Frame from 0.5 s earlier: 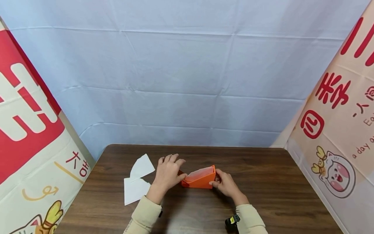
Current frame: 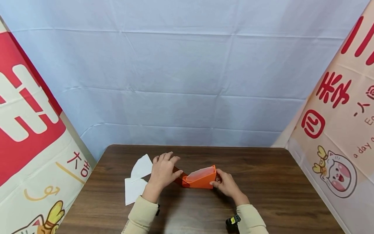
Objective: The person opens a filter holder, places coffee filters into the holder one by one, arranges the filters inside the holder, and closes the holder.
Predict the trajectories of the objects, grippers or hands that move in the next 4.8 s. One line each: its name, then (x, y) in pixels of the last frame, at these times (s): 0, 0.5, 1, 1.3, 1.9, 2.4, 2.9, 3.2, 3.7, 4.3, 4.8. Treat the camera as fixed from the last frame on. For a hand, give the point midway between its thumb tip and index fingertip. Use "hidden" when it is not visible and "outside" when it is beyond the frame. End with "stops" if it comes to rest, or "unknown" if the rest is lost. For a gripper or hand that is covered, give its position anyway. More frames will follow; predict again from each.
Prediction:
left hand: (185, 164) (179, 164) (176, 166) (171, 165) (163, 166) (160, 167) (155, 168) (152, 168) (148, 169) (146, 168) (145, 168)

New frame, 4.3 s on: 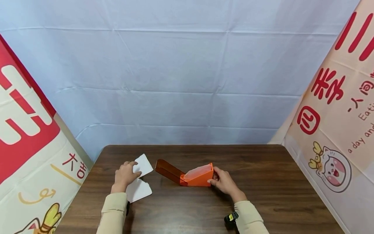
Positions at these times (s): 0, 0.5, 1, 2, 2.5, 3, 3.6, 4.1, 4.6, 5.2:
white paper coffee filter: (143, 166) (143, 166) (143, 166) (142, 166) (141, 163) (142, 164) (143, 161) (138, 156) (138, 154) (139, 150)
left hand: (143, 168) (142, 168) (141, 171) (137, 169) (134, 162) (136, 162) (137, 160) (132, 155) (133, 154) (138, 153)

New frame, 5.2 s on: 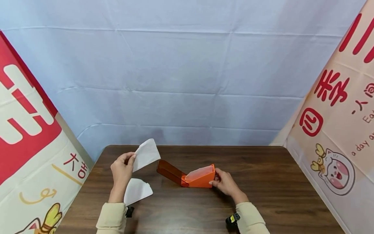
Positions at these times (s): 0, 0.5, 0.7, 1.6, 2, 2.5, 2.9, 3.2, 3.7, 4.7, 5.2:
white paper coffee filter: (146, 155) (154, 153) (157, 153) (169, 154) (175, 155) (182, 156) (186, 160) (188, 162) (192, 165) (196, 167) (198, 167)
left hand: (139, 154) (147, 152) (150, 152) (163, 154) (168, 154) (175, 156) (180, 160) (182, 161) (186, 162) (191, 165) (193, 165)

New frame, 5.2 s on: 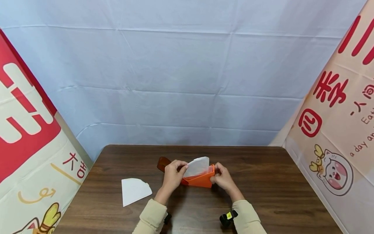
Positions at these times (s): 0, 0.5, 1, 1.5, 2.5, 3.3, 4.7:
left hand: (192, 165) (194, 166) (195, 168) (197, 167) (197, 172) (199, 173) (195, 171)

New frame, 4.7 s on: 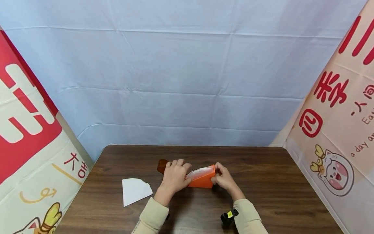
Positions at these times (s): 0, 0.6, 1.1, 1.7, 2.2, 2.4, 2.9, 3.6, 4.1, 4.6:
left hand: (196, 172) (187, 169) (179, 170) (172, 169) (164, 168) (162, 169) (158, 171) (153, 175) (151, 177) (148, 179)

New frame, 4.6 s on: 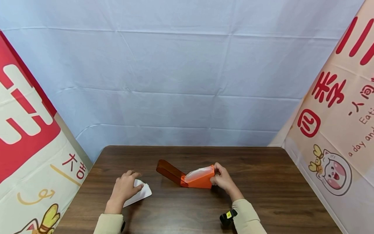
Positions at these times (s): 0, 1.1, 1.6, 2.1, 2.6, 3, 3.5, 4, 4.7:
white paper coffee filter: (138, 193) (138, 193) (140, 194) (140, 192) (137, 192) (138, 190) (137, 185) (137, 180) (137, 171)
left hand: (147, 180) (140, 183) (141, 184) (139, 183) (135, 183) (135, 181) (135, 179) (135, 176) (135, 172)

